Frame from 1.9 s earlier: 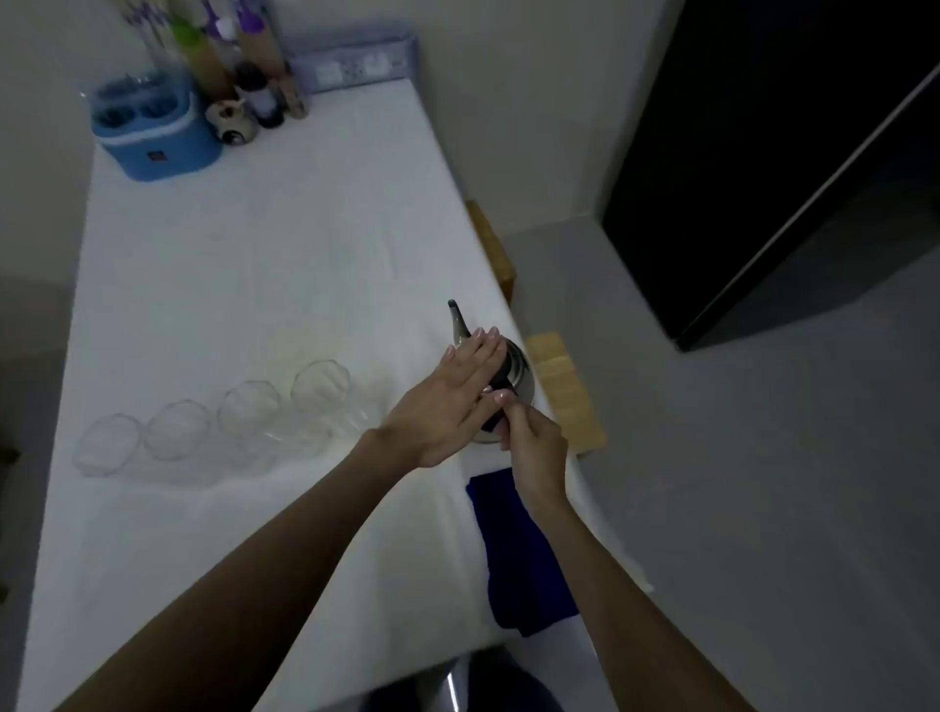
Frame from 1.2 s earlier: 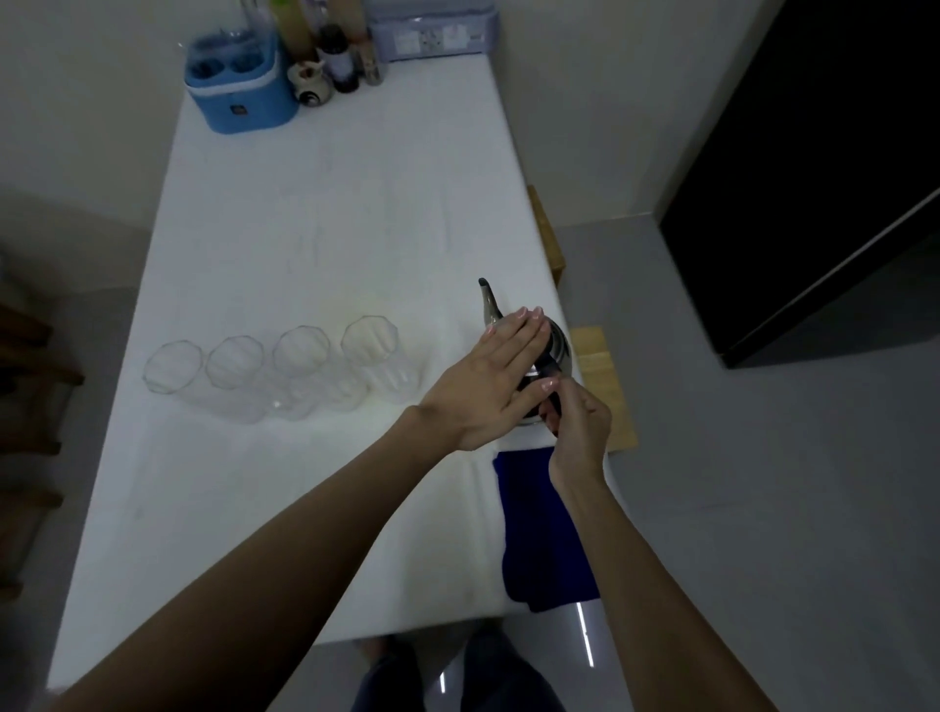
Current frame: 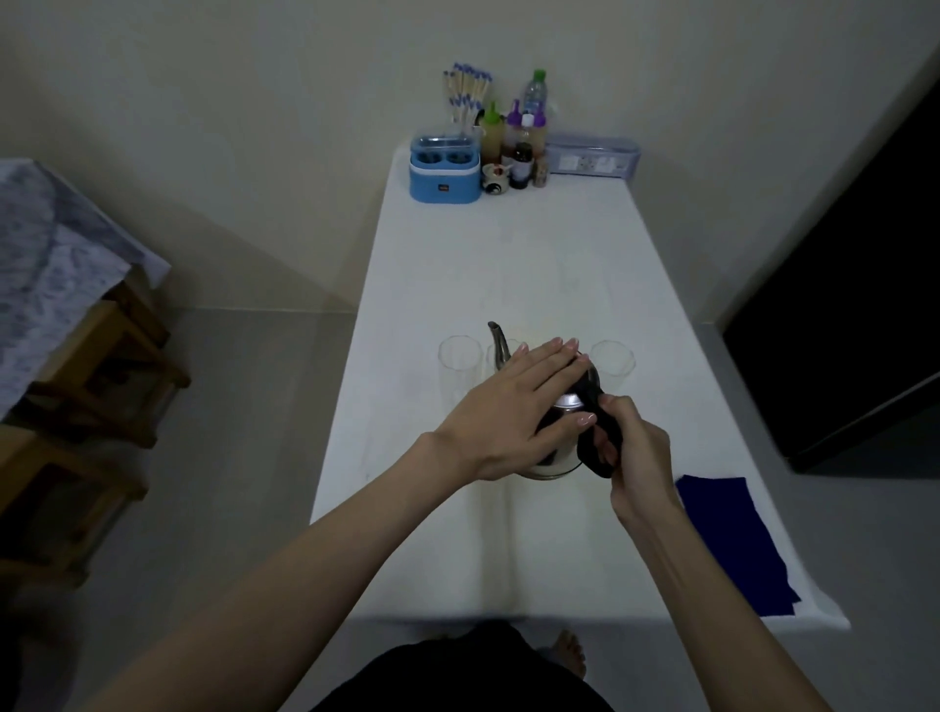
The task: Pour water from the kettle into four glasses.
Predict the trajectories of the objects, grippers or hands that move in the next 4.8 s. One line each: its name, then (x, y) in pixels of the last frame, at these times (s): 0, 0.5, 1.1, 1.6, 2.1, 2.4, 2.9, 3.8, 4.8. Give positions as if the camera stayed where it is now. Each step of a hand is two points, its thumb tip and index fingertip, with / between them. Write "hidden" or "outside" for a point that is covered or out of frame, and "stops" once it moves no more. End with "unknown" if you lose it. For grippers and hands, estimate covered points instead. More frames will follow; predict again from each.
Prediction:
steel kettle with black handle: (557, 418) (550, 425) (567, 421) (574, 421) stops
left hand: (581, 409)/(578, 353) (558, 403)/(553, 354) (567, 392)/(561, 345) (573, 392)/(566, 343) (575, 392)/(567, 342) (573, 393)/(565, 340) (573, 389)/(564, 338) (578, 389)/(569, 337) (572, 383)/(565, 334)
right hand: (595, 396)/(591, 418) (578, 383)/(585, 413) (592, 371)/(601, 405) (597, 369)/(606, 403) (596, 369)/(604, 403) (596, 367)/(602, 401) (594, 365)/(600, 400) (598, 363)/(604, 397) (594, 357)/(599, 391)

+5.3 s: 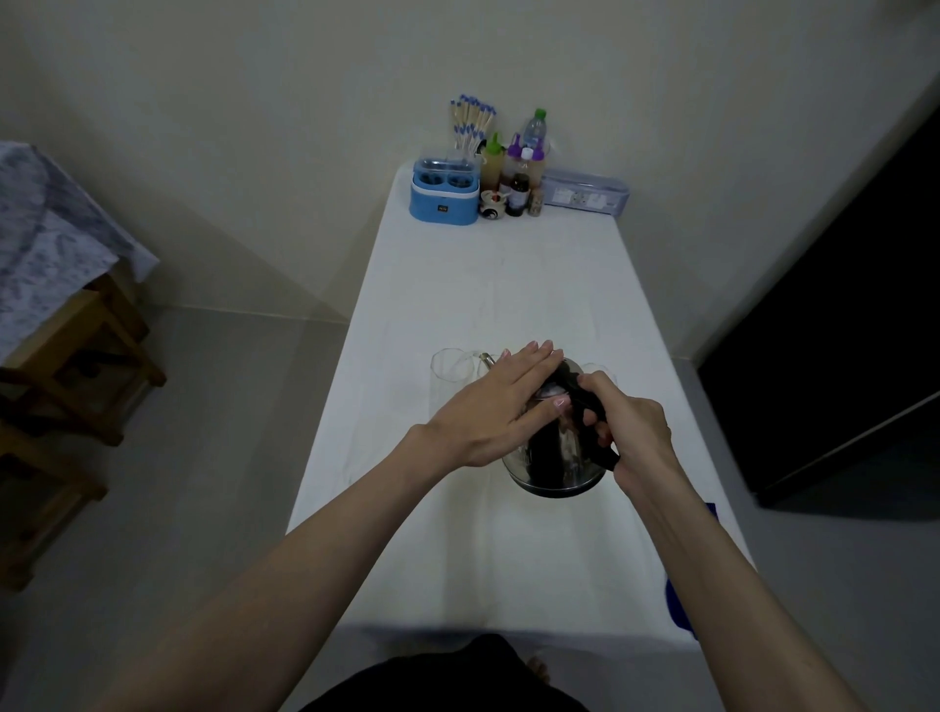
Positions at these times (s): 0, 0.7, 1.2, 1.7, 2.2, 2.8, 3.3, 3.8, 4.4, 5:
steel kettle with black handle: (557, 432) (556, 431) (612, 434) (634, 427) stops
left hand: (558, 399)/(556, 353) (585, 414)/(583, 359) (624, 409)/(599, 358) (631, 398)/(605, 350) (626, 398)/(600, 351) (629, 397)/(604, 350) stops
right hand: (579, 378)/(583, 410) (603, 401)/(608, 430) (629, 380)/(633, 415) (639, 366)/(644, 400) (637, 366)/(637, 402) (635, 365)/(639, 400) (638, 365)/(638, 399) (640, 362)/(634, 398) stops

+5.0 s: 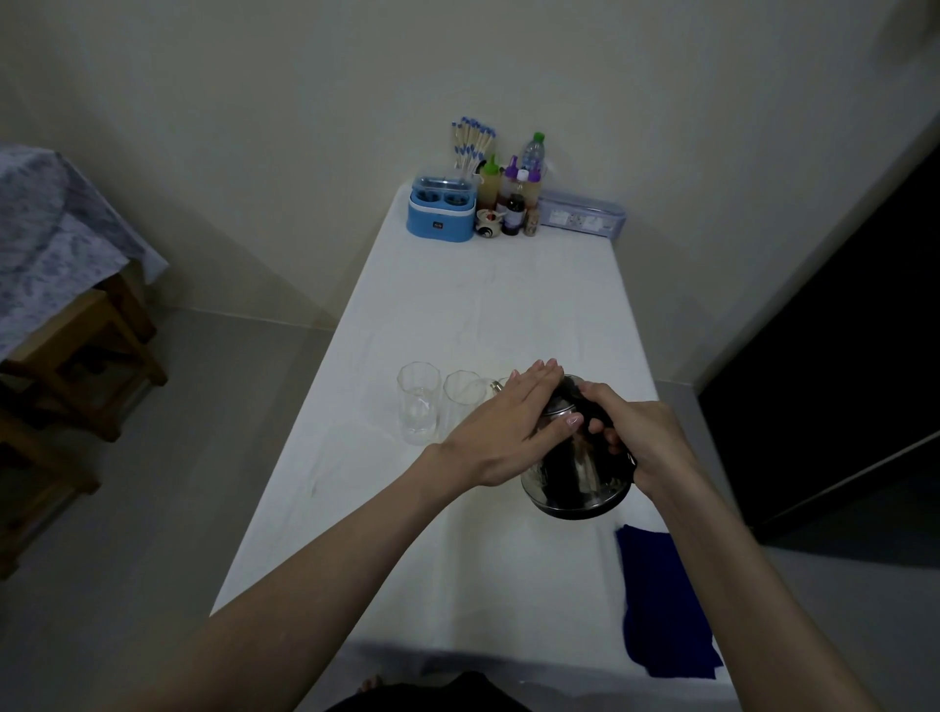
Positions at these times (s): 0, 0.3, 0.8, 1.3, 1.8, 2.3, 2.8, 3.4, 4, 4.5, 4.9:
steel kettle with black handle: (576, 448) (575, 447) (570, 451) (560, 456) (570, 450) (615, 459) (637, 454) (642, 450) stops
left hand: (572, 416)/(557, 366) (570, 415)/(554, 367) (566, 418)/(552, 368) (570, 422)/(557, 372) (605, 424)/(591, 368) (621, 426)/(605, 376) (627, 420)/(609, 371) (629, 415)/(608, 367) stops
right hand: (580, 383)/(578, 417) (579, 382)/(578, 418) (576, 383)/(574, 420) (580, 394)/(586, 432) (611, 406)/(614, 424) (631, 396)/(639, 435) (638, 385)/(648, 430) (636, 379)/(647, 424) (634, 376)/(637, 418) (641, 374)/(635, 409) (640, 374)/(635, 410)

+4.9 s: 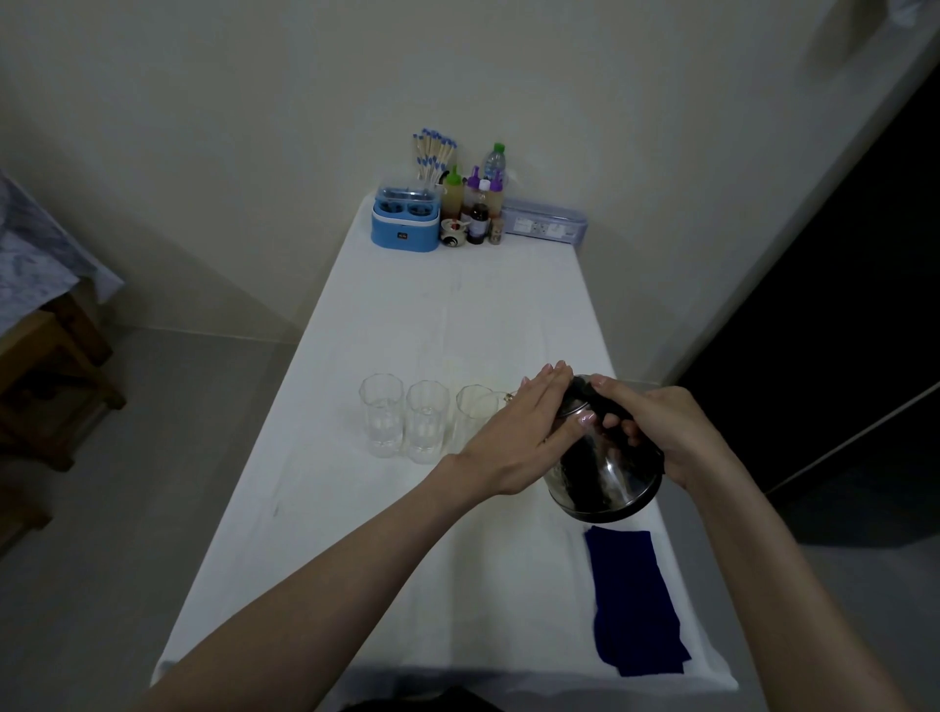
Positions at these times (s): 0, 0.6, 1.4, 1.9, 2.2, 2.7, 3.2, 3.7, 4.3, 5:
steel kettle with black handle: (599, 449) (599, 446) (598, 445) (597, 445) (597, 445) (585, 456) (611, 458) (642, 458) (659, 448) (660, 443)
left hand: (581, 413)/(564, 367) (581, 410)/(563, 364) (579, 408)/(561, 362) (578, 409)/(560, 364) (577, 410)/(561, 364) (595, 420)/(581, 367) (637, 431)/(624, 375) (638, 427)/(614, 380) (641, 417)/(613, 373) (637, 412)/(608, 370)
right hand: (592, 377)/(591, 412) (592, 374)/(590, 407) (589, 372)/(589, 407) (586, 373)/(589, 409) (586, 374)/(593, 418) (608, 395)/(610, 427) (651, 411)/(648, 432) (645, 396)/(650, 433) (646, 380)/(655, 417) (643, 377)/(651, 411)

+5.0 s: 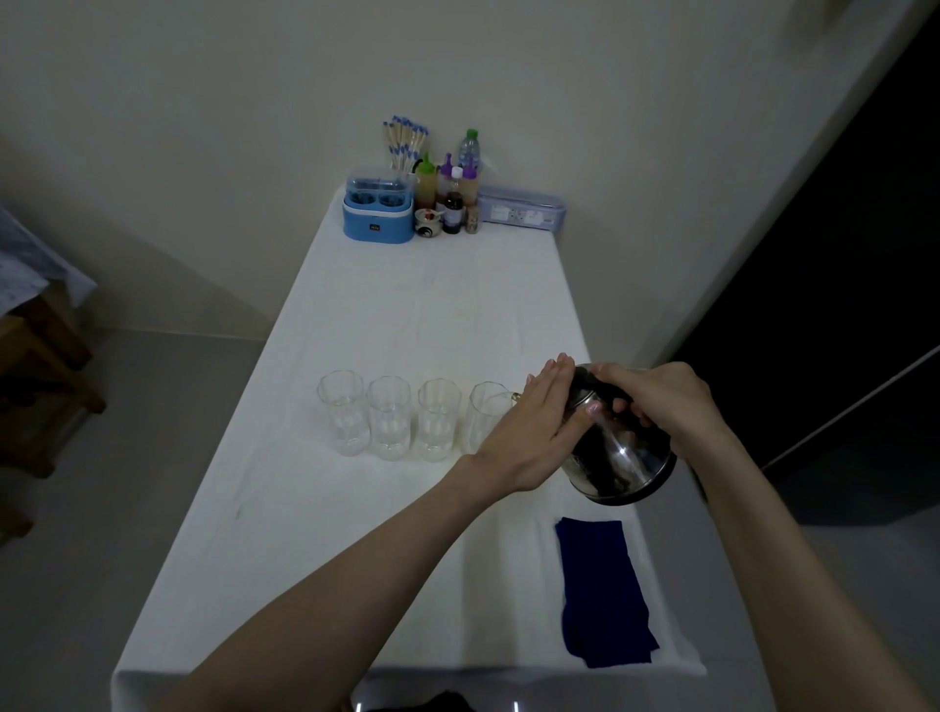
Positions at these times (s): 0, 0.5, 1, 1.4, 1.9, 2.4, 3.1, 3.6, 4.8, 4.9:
right hand: (594, 367)/(606, 402) (587, 363)/(602, 402) (584, 366)/(600, 403) (581, 366)/(596, 401) (578, 366)/(598, 407) (578, 365)/(598, 404) (575, 366)/(592, 401) (575, 366)/(592, 403) (574, 360)/(587, 395) (573, 360)/(587, 395)

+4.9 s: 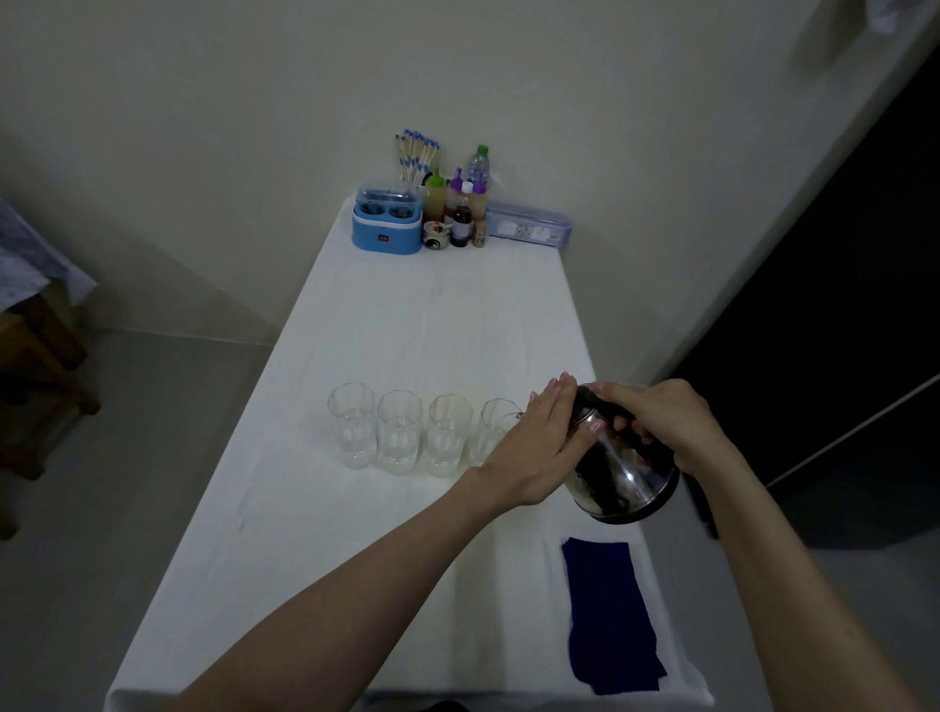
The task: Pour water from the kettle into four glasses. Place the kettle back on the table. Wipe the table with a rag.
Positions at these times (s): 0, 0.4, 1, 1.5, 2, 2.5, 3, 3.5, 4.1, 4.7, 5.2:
steel kettle with black handle: (617, 454) (617, 455) (617, 458) (609, 474) (605, 471) (600, 460) (599, 462) (591, 458) stops
dark blue rag: (611, 615) (611, 615) (611, 615) (611, 615) (611, 615) (611, 615) (611, 615) (611, 615) (608, 601) (545, 579) (461, 543)
left hand: (593, 422)/(566, 379) (594, 423)/(567, 380) (593, 424)/(568, 383) (612, 445)/(593, 396) (646, 465)/(635, 418) (631, 461)/(622, 421) (630, 465)/(619, 425) (552, 534)/(544, 495) (472, 620)/(468, 577) (453, 627)/(448, 583) (349, 609)/(334, 566)
right hand: (593, 382)/(605, 418) (593, 382)/(604, 419) (594, 385)/(605, 422) (619, 415)/(625, 456) (644, 463)/(635, 465) (623, 464)/(622, 474) (623, 465)/(619, 478) (607, 544)/(620, 543) (586, 590)/(589, 555) (542, 583)/(528, 548) (452, 553)/(433, 525)

